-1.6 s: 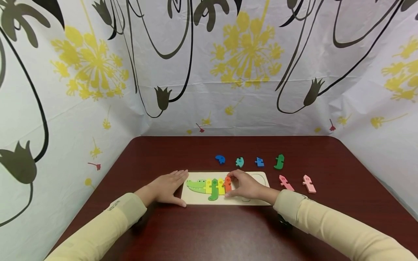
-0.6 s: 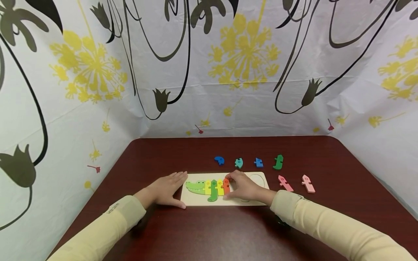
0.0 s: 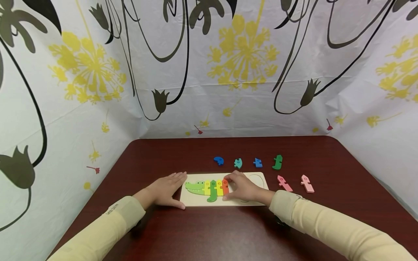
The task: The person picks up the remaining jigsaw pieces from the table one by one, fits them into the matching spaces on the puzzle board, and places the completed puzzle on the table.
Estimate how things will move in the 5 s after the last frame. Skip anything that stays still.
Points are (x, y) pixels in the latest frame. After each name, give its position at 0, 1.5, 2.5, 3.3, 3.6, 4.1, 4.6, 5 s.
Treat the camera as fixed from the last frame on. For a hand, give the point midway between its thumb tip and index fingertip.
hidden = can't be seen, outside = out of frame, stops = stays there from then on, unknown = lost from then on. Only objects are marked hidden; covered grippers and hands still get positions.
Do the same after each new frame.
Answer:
right hand: (226, 189) (226, 189) (230, 180) (246, 169) (254, 165) (272, 162) (288, 163) (302, 165)

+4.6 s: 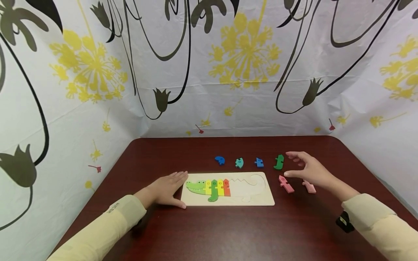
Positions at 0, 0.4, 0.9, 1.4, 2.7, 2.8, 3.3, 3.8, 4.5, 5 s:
light pink puzzle piece: (310, 186) (310, 186) (310, 186) (310, 186) (310, 186) (310, 186) (311, 185) (312, 185) (311, 182) (308, 177)
right hand: (289, 163) (305, 165) (311, 172) (313, 178) (310, 183) (310, 184) (309, 184) (309, 184) (310, 181) (309, 176)

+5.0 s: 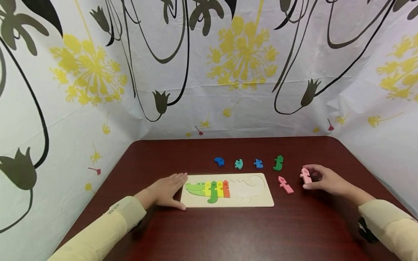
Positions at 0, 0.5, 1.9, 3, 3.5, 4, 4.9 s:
light pink puzzle piece: (306, 176) (302, 171) (285, 168) (264, 173) (257, 174) (251, 177) (241, 179)
right hand: (308, 176) (304, 172) (287, 168) (266, 173) (259, 175) (252, 177) (242, 180)

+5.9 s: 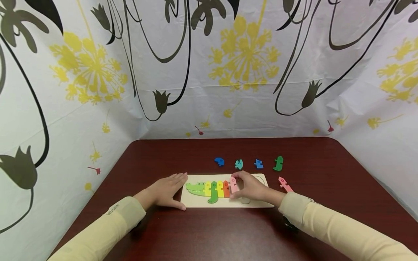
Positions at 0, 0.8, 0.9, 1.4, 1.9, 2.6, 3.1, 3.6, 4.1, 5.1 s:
right hand: (234, 187) (232, 188) (232, 188) (232, 189) (232, 190) (232, 190) (232, 190) (232, 190) (236, 183) (252, 170)

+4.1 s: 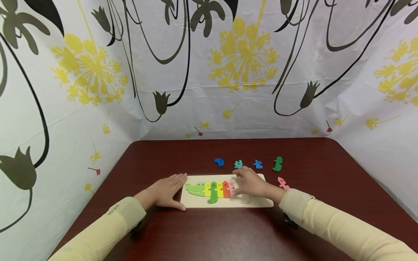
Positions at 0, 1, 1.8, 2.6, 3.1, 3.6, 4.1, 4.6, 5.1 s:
right hand: (235, 183) (252, 170) (270, 167) (283, 171) (286, 176) (286, 180) (285, 184) stops

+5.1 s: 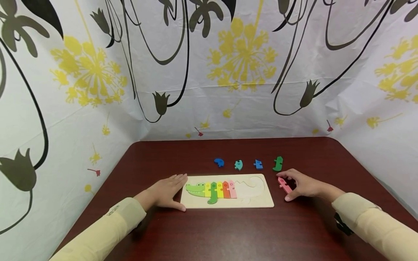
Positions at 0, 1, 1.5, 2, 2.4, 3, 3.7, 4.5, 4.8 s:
darker pink puzzle piece: (285, 186) (285, 186) (285, 184) (283, 181) (279, 178) (270, 177) (260, 179) (248, 182) (244, 182)
right hand: (285, 186) (284, 186) (284, 185) (282, 181) (279, 178) (270, 177) (259, 180) (248, 182) (244, 184)

